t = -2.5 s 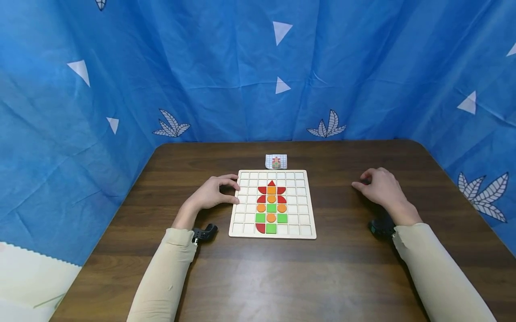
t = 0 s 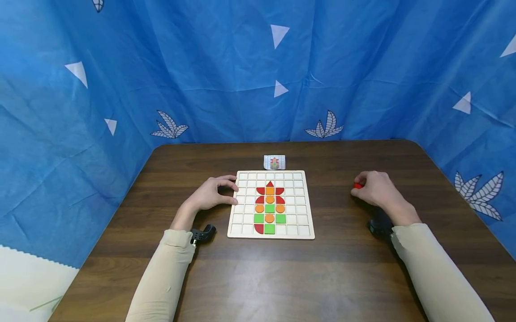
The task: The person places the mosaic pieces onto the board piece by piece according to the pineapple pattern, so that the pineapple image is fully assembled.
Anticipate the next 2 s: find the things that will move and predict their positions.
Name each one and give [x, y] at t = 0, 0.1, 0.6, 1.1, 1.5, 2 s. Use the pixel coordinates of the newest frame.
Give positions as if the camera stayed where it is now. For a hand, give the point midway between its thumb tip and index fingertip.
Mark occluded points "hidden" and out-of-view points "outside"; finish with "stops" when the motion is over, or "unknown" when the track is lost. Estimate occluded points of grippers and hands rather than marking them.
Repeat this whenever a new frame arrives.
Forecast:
red quarter-circle mosaic piece: [358, 186] [354, 184] [317, 195] [287, 220] [282, 227] [281, 227]
right hand: [355, 187] [350, 186] [314, 199] [284, 226] [278, 232] [277, 232]

